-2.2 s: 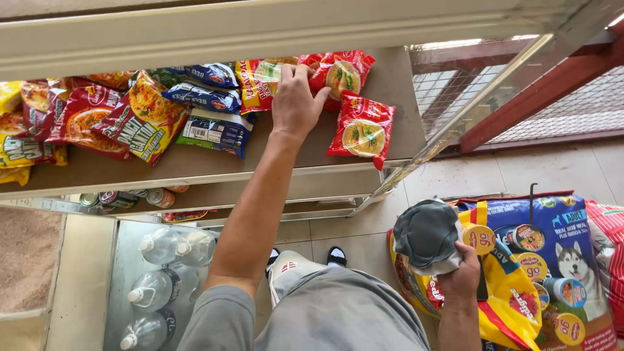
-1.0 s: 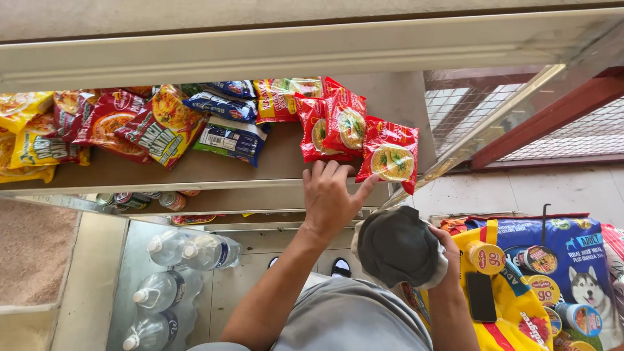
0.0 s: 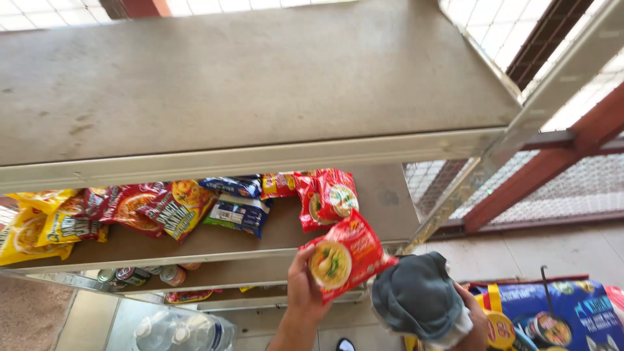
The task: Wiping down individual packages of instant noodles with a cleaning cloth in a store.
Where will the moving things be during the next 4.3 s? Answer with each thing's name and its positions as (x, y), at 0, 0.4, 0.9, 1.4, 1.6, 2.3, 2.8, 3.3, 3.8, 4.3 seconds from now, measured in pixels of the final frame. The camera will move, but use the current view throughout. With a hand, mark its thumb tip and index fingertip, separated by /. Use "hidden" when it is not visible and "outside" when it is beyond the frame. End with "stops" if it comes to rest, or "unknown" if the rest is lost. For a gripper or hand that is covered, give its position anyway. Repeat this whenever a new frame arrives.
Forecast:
grey and white cleaning cloth: (419, 297) (425, 283) (326, 286) (312, 330) (305, 342) (319, 329) (347, 343) outside outside outside
small red instant noodle packet: (346, 256) (332, 274) (268, 265) (260, 287) (259, 303) (263, 317) outside outside outside outside
left hand: (311, 248)/(325, 244) (322, 277)/(336, 267) (296, 286)/(322, 287) (293, 322)/(314, 311) (287, 338)/(309, 327) (290, 287)/(331, 324) (316, 313)/(340, 325) outside outside (240, 338)/(278, 340)
right hand: (445, 304)/(449, 286) (444, 297)/(433, 283) (287, 337)/(282, 321) (271, 343)/(296, 316) outside/(335, 332) (300, 343)/(346, 313) outside/(364, 313) outside outside outside

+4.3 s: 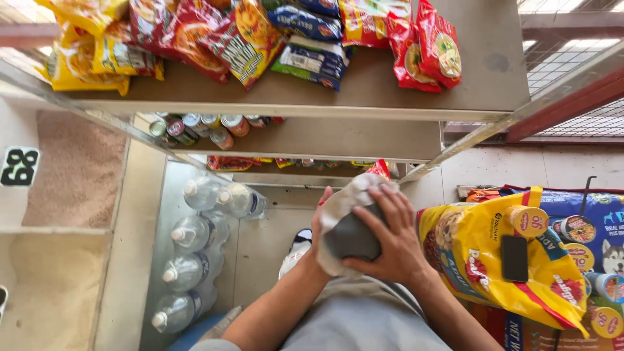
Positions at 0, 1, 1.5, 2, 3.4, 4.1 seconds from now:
grey and white cleaning cloth: (351, 226) (296, 187) (391, 190) (401, 195) (404, 211) (472, 229)
small red instant noodle packet: (377, 172) (362, 202) (355, 218) (367, 193) (441, 164) (429, 204)
left hand: (325, 193)/(362, 197) (296, 172)/(320, 182) (350, 188)/(381, 199) (342, 163)/(398, 176) (379, 165)/(442, 177) (402, 186)/(454, 196)
right hand: (339, 264)/(354, 208) (285, 201)/(294, 168) (392, 191)/(403, 161) (399, 206)/(400, 177) (390, 229)/(391, 199) (472, 239)/(470, 216)

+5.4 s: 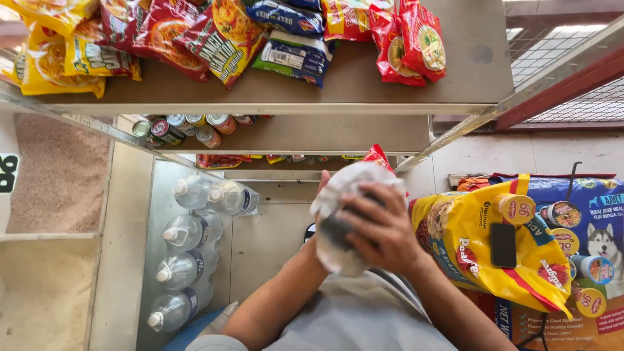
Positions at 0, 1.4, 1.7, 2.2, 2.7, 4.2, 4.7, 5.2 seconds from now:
grey and white cleaning cloth: (351, 216) (382, 206) (425, 222) (411, 219) (384, 210) (396, 213) (405, 297) outside
small red instant noodle packet: (375, 159) (441, 171) (392, 211) hidden hidden (392, 188) (396, 251) (409, 292)
left hand: (321, 171)/(371, 181) (378, 173)/(418, 184) (368, 175)/(404, 183) (378, 195)/(424, 198) (371, 211)/(421, 201) (414, 182)/(429, 218) (424, 249)/(427, 291) (446, 297)/(447, 347)
right hand: (343, 234)/(335, 215) (355, 222)/(383, 185) (415, 227)/(439, 198) (391, 229)/(427, 197) (350, 225)/(387, 186) (359, 206)/(413, 196) (379, 272)/(431, 293) (408, 331)/outside

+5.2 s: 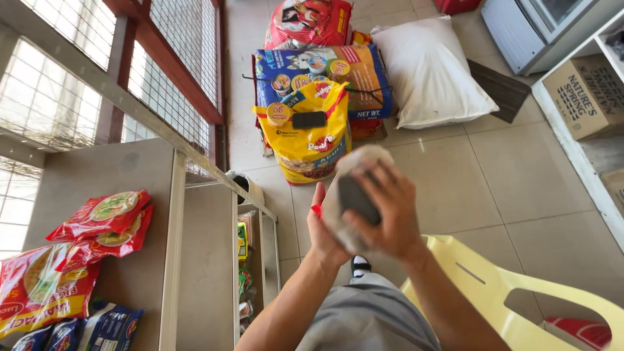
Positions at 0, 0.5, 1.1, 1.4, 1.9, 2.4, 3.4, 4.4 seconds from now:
grey and white cleaning cloth: (355, 197) (407, 169) (394, 160) (421, 142) (431, 136) (424, 136) (398, 144) (414, 129)
small red instant noodle packet: (318, 210) (376, 203) (412, 119) (385, 178) (392, 172) (402, 153) (421, 115) (379, 148)
left hand: (316, 179)/(353, 177) (356, 165)/(393, 169) (371, 158)/(406, 139) (367, 142)/(404, 143) (379, 135)/(418, 136) (383, 125)/(422, 128) (375, 118)/(417, 129) (369, 117)/(406, 121)
right hand: (341, 213)/(353, 169) (395, 175)/(412, 138) (371, 185)/(389, 138) (406, 152)/(423, 114) (412, 151)/(431, 112) (396, 159)/(424, 112) (374, 160)/(382, 130) (403, 136)/(410, 112)

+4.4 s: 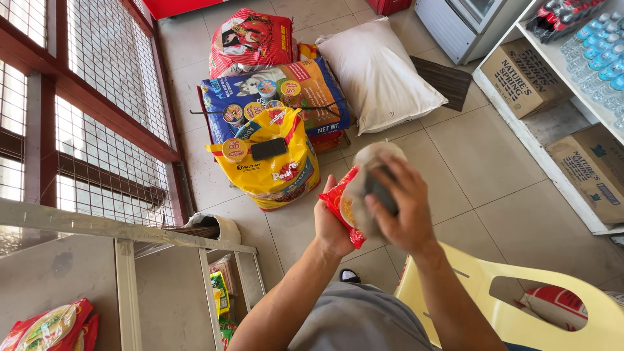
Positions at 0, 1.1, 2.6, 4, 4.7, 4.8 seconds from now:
grey and white cleaning cloth: (376, 189) (346, 215) (342, 241) (400, 113) (423, 62) (418, 58)
small red instant noodle packet: (343, 205) (378, 168) (309, 242) (366, 160) (392, 97) (390, 97)
left hand: (327, 171)/(367, 172) (324, 194)/(354, 185) (301, 221)/(336, 206) (351, 122)/(378, 118) (368, 69)/(403, 62) (364, 74)/(397, 62)
right hand: (366, 199)/(369, 170) (326, 239)/(324, 203) (335, 263)/(323, 233) (392, 121)/(388, 91) (418, 75)/(408, 51) (415, 67)/(405, 44)

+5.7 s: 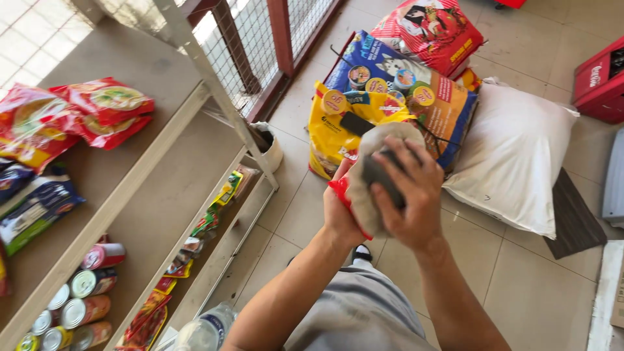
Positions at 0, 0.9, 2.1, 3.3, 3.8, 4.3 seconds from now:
grey and white cleaning cloth: (382, 175) (265, 225) (245, 229) (233, 225) (224, 235) (222, 233)
small red instant noodle packet: (344, 195) (261, 212) (230, 218) (237, 216) hidden hidden
left hand: (340, 157)/(375, 157) (277, 196)/(301, 187) (221, 202)/(245, 203) (234, 203)/(268, 186) (231, 210)/(268, 183) (230, 241)/(259, 195)
right hand: (370, 185)/(371, 154) (245, 246)/(244, 208) (233, 251)/(226, 221) (222, 245)/(216, 210) (211, 266)/(205, 217) (208, 272)/(203, 218)

